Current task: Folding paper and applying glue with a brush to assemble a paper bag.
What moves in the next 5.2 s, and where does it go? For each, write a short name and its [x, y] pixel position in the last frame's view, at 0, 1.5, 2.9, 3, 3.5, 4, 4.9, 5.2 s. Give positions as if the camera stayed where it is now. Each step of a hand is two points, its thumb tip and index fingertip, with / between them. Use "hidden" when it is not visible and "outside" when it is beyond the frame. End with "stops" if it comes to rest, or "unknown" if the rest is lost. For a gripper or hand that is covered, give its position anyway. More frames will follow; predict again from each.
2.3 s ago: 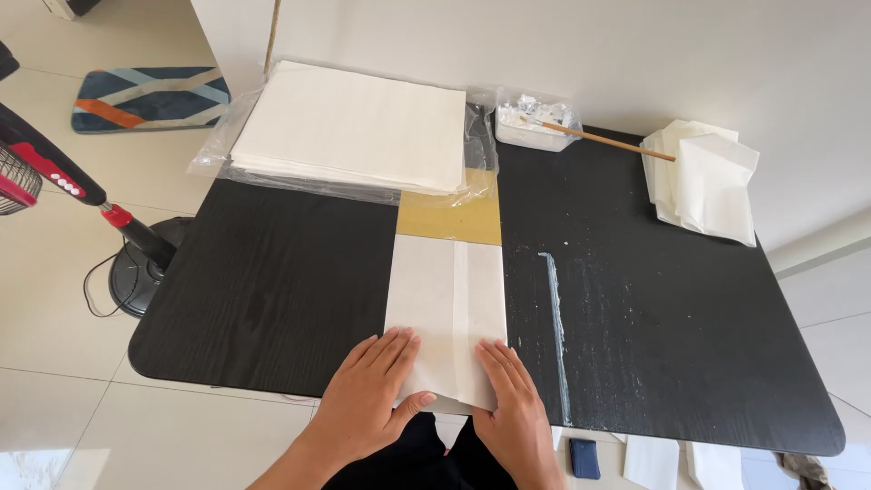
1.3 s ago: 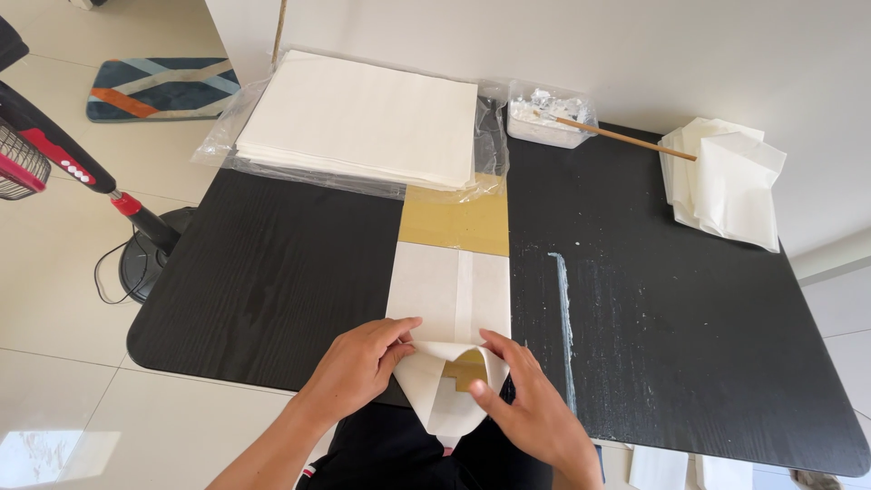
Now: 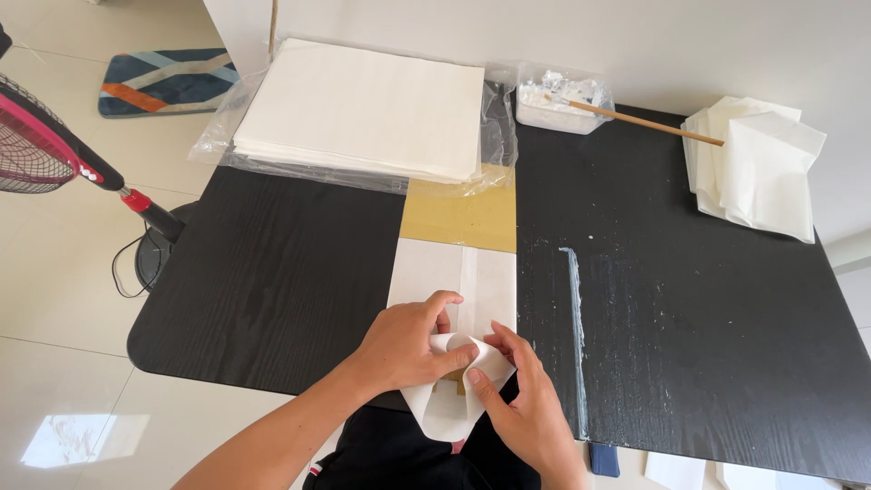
white paper bag in progress: [452, 331] [453, 329] [457, 330] [457, 330] [456, 306] stops
yellow template board: [460, 216] [459, 216] [461, 216] [461, 217] [461, 198] stops
left hand: [477, 350]/[461, 300] [435, 350]/[449, 313] [445, 369]/[454, 298] [444, 370]/[449, 306] [443, 386]/[450, 291] [454, 417]/[446, 284] [434, 305]/[438, 305] [432, 319]/[436, 322]
right hand: [475, 371]/[491, 325] [448, 342]/[478, 292] [470, 364]/[466, 306] [468, 364]/[463, 305] [469, 383]/[467, 288] [437, 417]/[465, 291] [480, 313]/[478, 310] [479, 325]/[471, 312]

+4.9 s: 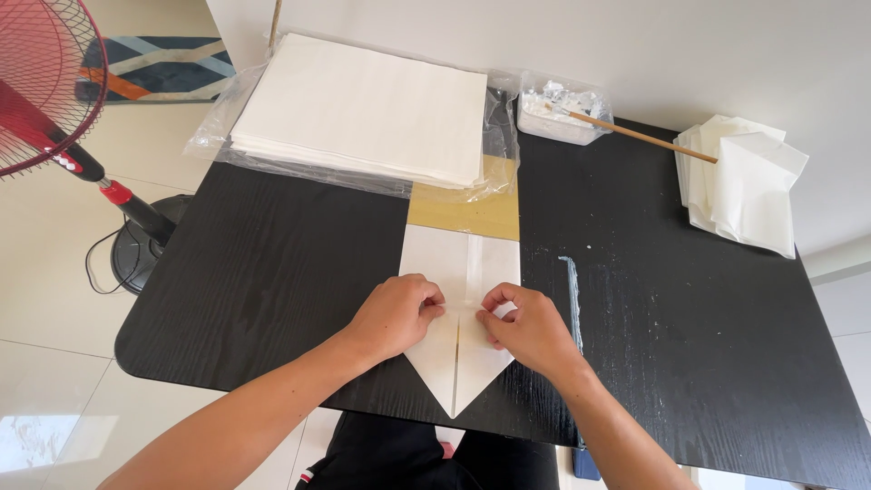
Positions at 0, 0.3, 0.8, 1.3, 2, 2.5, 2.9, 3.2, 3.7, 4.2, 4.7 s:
white paper bag in progress: [459, 313] [457, 312] [455, 314] [453, 349] [452, 345] [451, 340] [452, 327] [453, 327] [452, 330] [461, 325] [468, 314]
yellow template board: [464, 203] [463, 203] [462, 205] [463, 234] [461, 234] [459, 233] [460, 223] stops
left hand: [436, 309]/[439, 309] [434, 323]/[438, 326] [437, 409]/[452, 340] [433, 427]/[457, 396] [428, 431]/[417, 433] [444, 406]/[451, 365] [448, 381]/[442, 369] [427, 398]/[433, 389] [418, 410]/[439, 390] [438, 392]/[438, 376] [475, 362]/[487, 342]
right hand: [483, 318]/[481, 315] [482, 330]/[473, 317] [477, 373]/[461, 344] [477, 440]/[456, 394] [473, 433]/[459, 421] [462, 409]/[474, 379] [458, 378]/[467, 348] [466, 408]/[467, 353] [473, 415]/[465, 353] [587, 241]/[583, 215] [646, 127]/[645, 140]

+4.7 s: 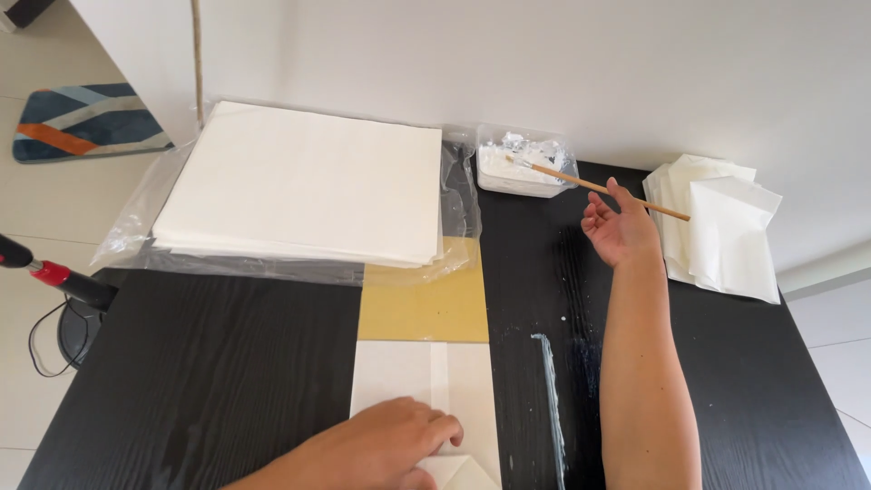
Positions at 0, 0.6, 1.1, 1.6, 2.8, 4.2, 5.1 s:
white paper bag in progress: [426, 422] [419, 404] [420, 402] [419, 413] [411, 441] stops
wooden glue brush: [599, 188] [619, 163] [611, 167] [665, 160] [581, 337] [524, 379] [536, 378]
left hand: [436, 489]/[450, 453] [445, 467]/[454, 435] [428, 469]/[453, 449] outside/[441, 447] [405, 474]/[380, 448] [392, 449]/[390, 427] [391, 449]/[389, 427]
right hand: [608, 182]/[608, 191] [620, 151]/[604, 161] [610, 156]/[597, 165] [691, 144]/[668, 159] [618, 308]/[589, 319] [503, 388]/[497, 389] [505, 384]/[502, 385]

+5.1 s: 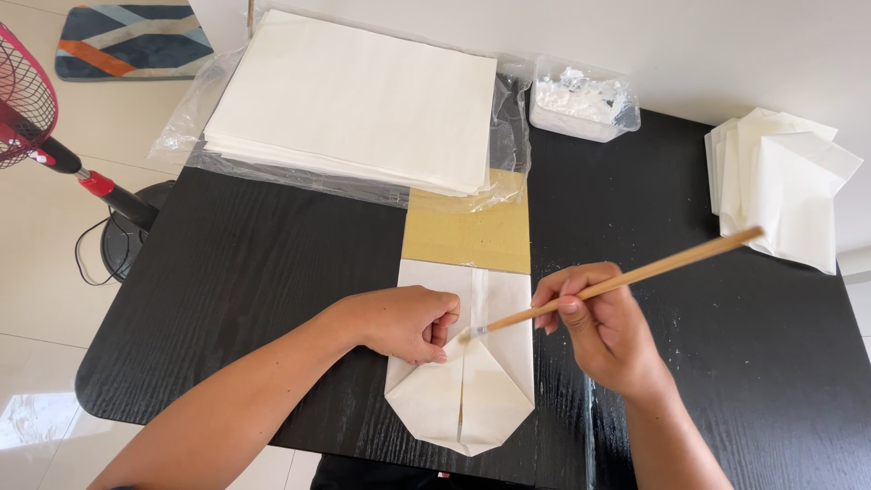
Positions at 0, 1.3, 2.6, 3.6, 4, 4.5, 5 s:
wooden glue brush: [608, 284] [641, 282] [623, 287] [620, 275] [598, 279] [605, 290] [651, 289]
right hand: [567, 297]/[562, 298] [601, 297]/[589, 299] [577, 309]/[573, 312] [570, 300]/[579, 291] [548, 299]/[562, 294] [543, 306]/[563, 299] [596, 309]/[605, 297]

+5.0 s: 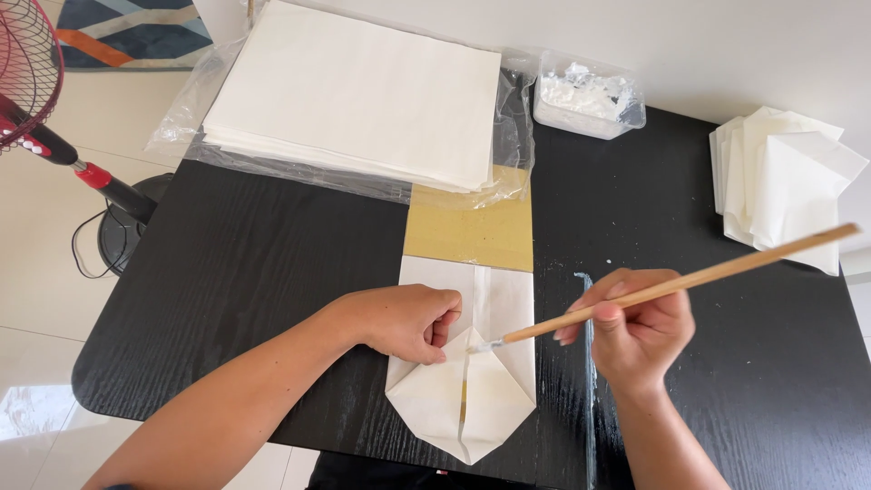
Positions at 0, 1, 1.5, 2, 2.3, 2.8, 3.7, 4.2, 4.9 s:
white paper bag in progress: [464, 354] [471, 332] [469, 309] [470, 307] [471, 315] [467, 358] stops
wooden glue brush: [659, 290] [748, 110] [726, 87] [706, 86] [791, 67] [736, 149] [566, 249] [571, 248] [598, 238]
left hand: [434, 358]/[440, 335] [428, 366]/[429, 360] [431, 353]/[399, 334] [434, 356]/[402, 348] [411, 350]/[421, 358] [430, 369]/[421, 366] [429, 368]/[420, 367] [427, 370]/[417, 369] [431, 370]/[413, 373]
right hand: [602, 309]/[612, 297] [718, 97]/[730, 101] [694, 79]/[701, 83] [675, 80]/[680, 84] [767, 48]/[769, 61] [689, 170]/[685, 159] [528, 293]/[517, 287] [528, 295]/[515, 288] [548, 280]/[543, 283]

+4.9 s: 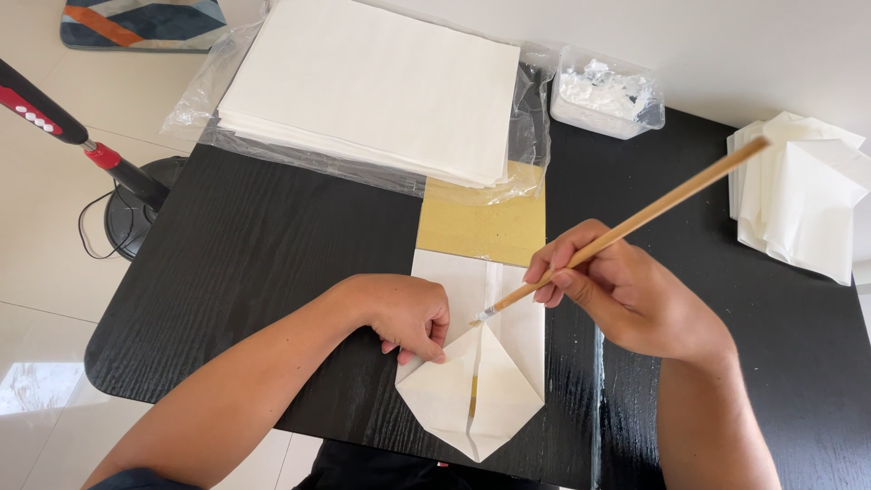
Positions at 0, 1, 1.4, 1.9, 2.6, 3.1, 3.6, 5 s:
wooden glue brush: [616, 233] [584, 255] [575, 258] [557, 267] [566, 262] [602, 251] [607, 263] [622, 238]
left hand: [439, 359]/[421, 361] [429, 370]/[415, 366] stops
right hand: [563, 273]/[558, 276] [536, 292]/[525, 319] [527, 294]/[523, 308] [514, 300]/[512, 315] [521, 297]/[521, 309] [548, 287]/[542, 303] [554, 304]/[546, 320] [571, 277]/[566, 286]

